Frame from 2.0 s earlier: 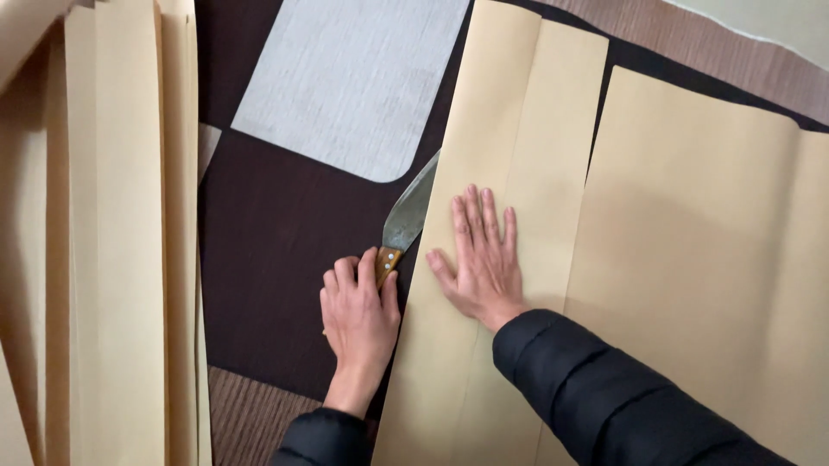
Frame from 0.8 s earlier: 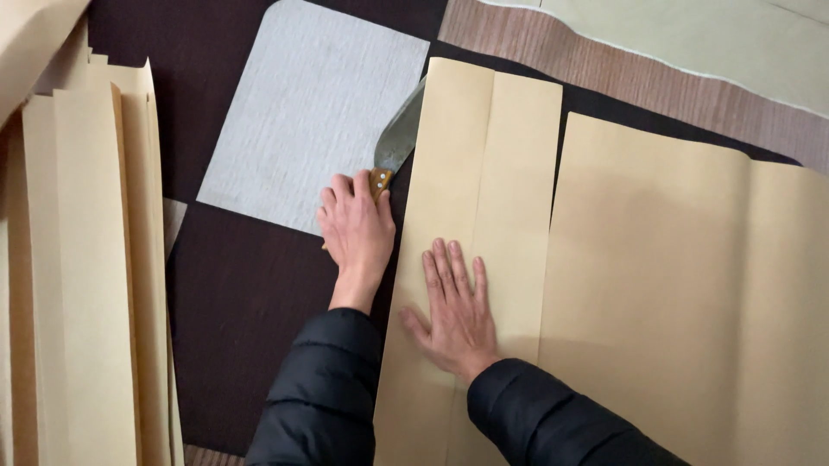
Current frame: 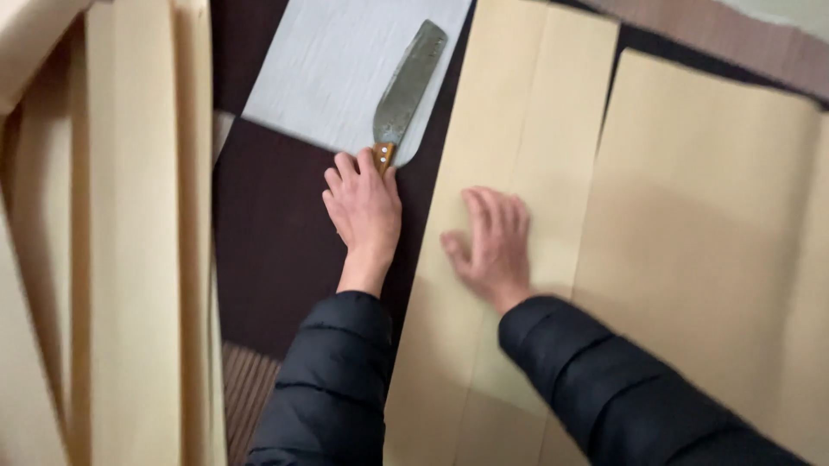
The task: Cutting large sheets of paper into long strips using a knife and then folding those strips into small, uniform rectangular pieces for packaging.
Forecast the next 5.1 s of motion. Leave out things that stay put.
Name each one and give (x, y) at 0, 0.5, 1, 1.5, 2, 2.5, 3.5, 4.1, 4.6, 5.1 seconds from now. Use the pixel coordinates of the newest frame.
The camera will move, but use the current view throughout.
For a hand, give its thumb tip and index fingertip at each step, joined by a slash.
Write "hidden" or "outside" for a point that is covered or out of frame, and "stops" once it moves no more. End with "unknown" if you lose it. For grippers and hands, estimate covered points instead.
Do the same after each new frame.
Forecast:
knife with wooden handle: (390, 132) (370, 239) (365, 220) stops
long tan paper strip: (464, 220) (464, 220) (460, 226) (465, 261) (412, 333) (195, 346) (159, 258) (167, 275) stops
wide tan paper strip: (541, 230) (541, 230) (541, 230) (541, 230) (541, 230) (541, 230) (541, 230) (541, 230) (494, 230) (470, 233)
left hand: (394, 175)/(370, 157) (363, 326)/(332, 294) (410, 436)/(369, 381) (357, 462)/(356, 423) outside outside outside/(129, 452) (364, 388)/(346, 350) (415, 405)/(406, 357) (439, 464)/(440, 401)
right hand: (440, 238)/(463, 190) (457, 260)/(483, 238) (451, 406)/(451, 363) (460, 332)/(475, 305) (477, 287)/(480, 261) (164, 313)/(149, 239) (269, 370)/(272, 319) (476, 394)/(474, 357) (494, 422)/(498, 371) (465, 365)/(472, 366)

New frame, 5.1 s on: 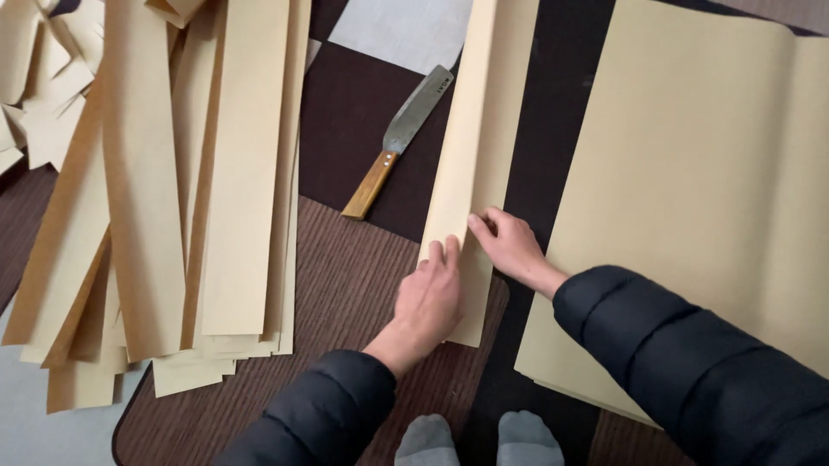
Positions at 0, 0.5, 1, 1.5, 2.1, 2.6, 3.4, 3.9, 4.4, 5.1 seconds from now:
wide tan paper strip: (477, 149) (493, 154) (487, 157) (487, 160) (488, 162) (490, 163) (488, 165) (476, 159) (472, 161) (485, 167)
left hand: (445, 286)/(446, 239) (436, 299)/(444, 252) (424, 303)/(438, 261) (427, 307)/(436, 260) (430, 308)/(438, 260) (432, 309)/(439, 262) (434, 311)/(440, 264) (429, 312)/(433, 266) (428, 315)/(433, 268) (430, 332)/(439, 283)
right hand: (468, 220)/(476, 235) (483, 233)/(490, 238) (490, 233)/(494, 245) (492, 232)/(500, 248) (494, 234)/(501, 248) (495, 235)/(501, 248) (494, 236)/(503, 252) (434, 283)/(422, 254) (440, 251)/(427, 226) (451, 244)/(436, 218)

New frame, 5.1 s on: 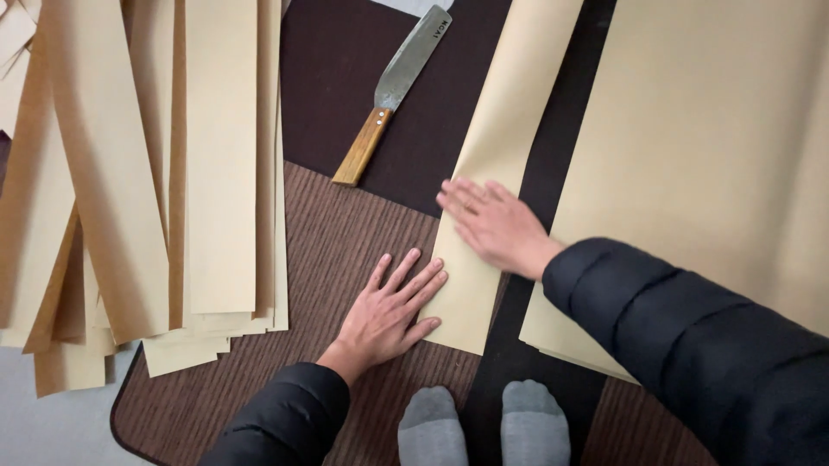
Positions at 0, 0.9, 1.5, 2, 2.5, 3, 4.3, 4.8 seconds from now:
wide tan paper strip: (497, 145) (501, 143) (495, 146) (499, 152) (492, 159) (488, 122) stops
left hand: (438, 322)/(446, 271) (442, 300)/(451, 258) (407, 340)/(438, 313) (425, 319)/(443, 294) (432, 297)/(443, 256) (436, 295)/(448, 255) (463, 169)/(469, 129) (461, 159)/(463, 119)
right hand: (457, 226)/(441, 197) (464, 208)/(451, 177) (460, 213)/(446, 179) (457, 235)/(442, 199) (463, 176)/(452, 145) (456, 194)/(455, 152) (453, 103)/(456, 62) (469, 22)/outside

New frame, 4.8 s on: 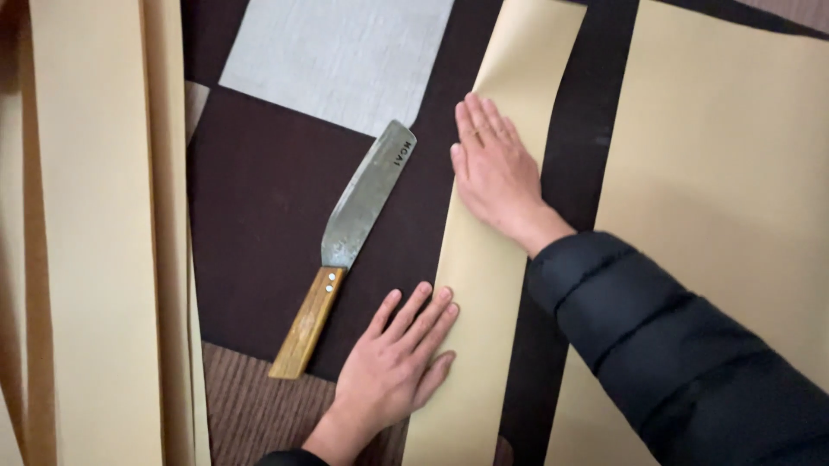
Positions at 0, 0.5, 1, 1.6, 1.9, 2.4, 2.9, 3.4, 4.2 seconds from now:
wide tan paper strip: (482, 291) (482, 291) (482, 291) (482, 291) (482, 291) (482, 291) (492, 235) (495, 242) (495, 246)
left hand: (451, 357)/(453, 302) (449, 347)/(450, 294) (451, 336)/(454, 284) (450, 340)/(456, 290) (438, 363)/(440, 319) outside/(415, 454) (410, 416)/(426, 375) (442, 446)/(428, 388) (431, 452)/(426, 411)
right hand: (457, 147)/(464, 104) (462, 68)/(470, 28) (461, 65)/(476, 22) (457, 179)/(495, 107) (440, 312)/(444, 266) (456, 326)/(452, 271) (475, 436)/(444, 358) (464, 423)/(446, 354) (488, 403)/(449, 351)

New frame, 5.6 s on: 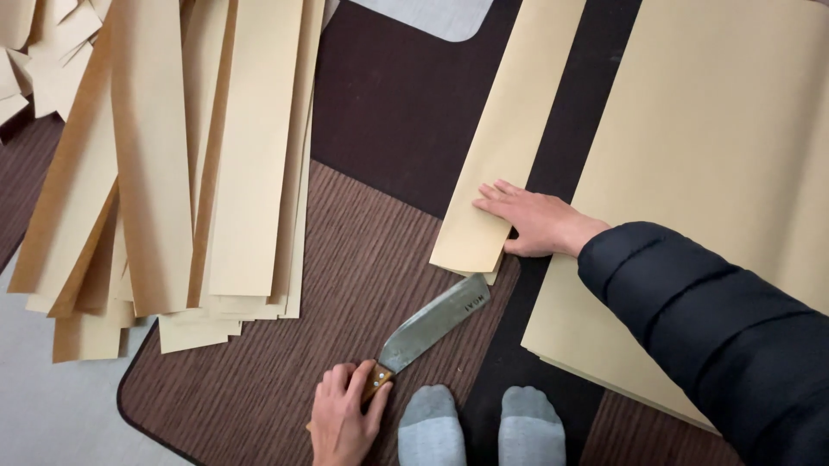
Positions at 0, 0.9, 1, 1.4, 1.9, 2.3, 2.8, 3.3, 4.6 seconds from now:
knife with wooden handle: (399, 352) (414, 314) (414, 312) (423, 322) (416, 318) (406, 328) (409, 314) (402, 320) (407, 254)
wide tan paper strip: (521, 97) (508, 108) (504, 110) (504, 112) (504, 112) (504, 112) (504, 112) (497, 119) (500, 123)
left hand: (387, 387)/(372, 363) (412, 347)/(394, 325) (415, 345)/(396, 324) (423, 355)/(407, 330) (419, 350)/(401, 329) (407, 363)/(388, 342) (409, 350)/(390, 327) (402, 355)/(382, 333) (439, 297)/(435, 261)
right hand: (514, 241)/(478, 201) (473, 262)/(475, 206) (471, 250)/(474, 207) (465, 224)/(482, 216) (461, 226)/(473, 182) (457, 227)/(472, 182) (455, 230)/(469, 183) (447, 247)/(461, 199) (447, 245)/(461, 200)

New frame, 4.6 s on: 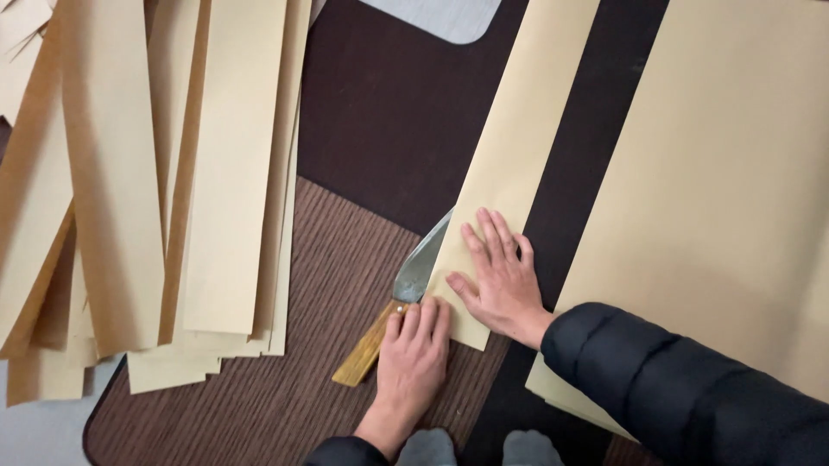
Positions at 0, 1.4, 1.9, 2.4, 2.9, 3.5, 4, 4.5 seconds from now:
knife with wooden handle: (409, 287) (417, 263) (431, 200) (443, 156) (443, 156) (443, 174) (453, 141) (464, 85)
left hand: (442, 335)/(440, 297) (408, 309)/(390, 281) (419, 243)/(405, 216) (477, 220)/(474, 187) (464, 204)/(466, 168) (433, 217)/(416, 191) (444, 180)/(427, 157) (455, 122)/(438, 98)
right hand: (452, 275)/(468, 224) (488, 135)/(501, 97) (488, 138)/(515, 91) (489, 133)/(512, 89) (518, 53)/(529, 16) (518, 55)/(534, 18) (515, 55)/(537, 10) (509, 56)/(536, 7)

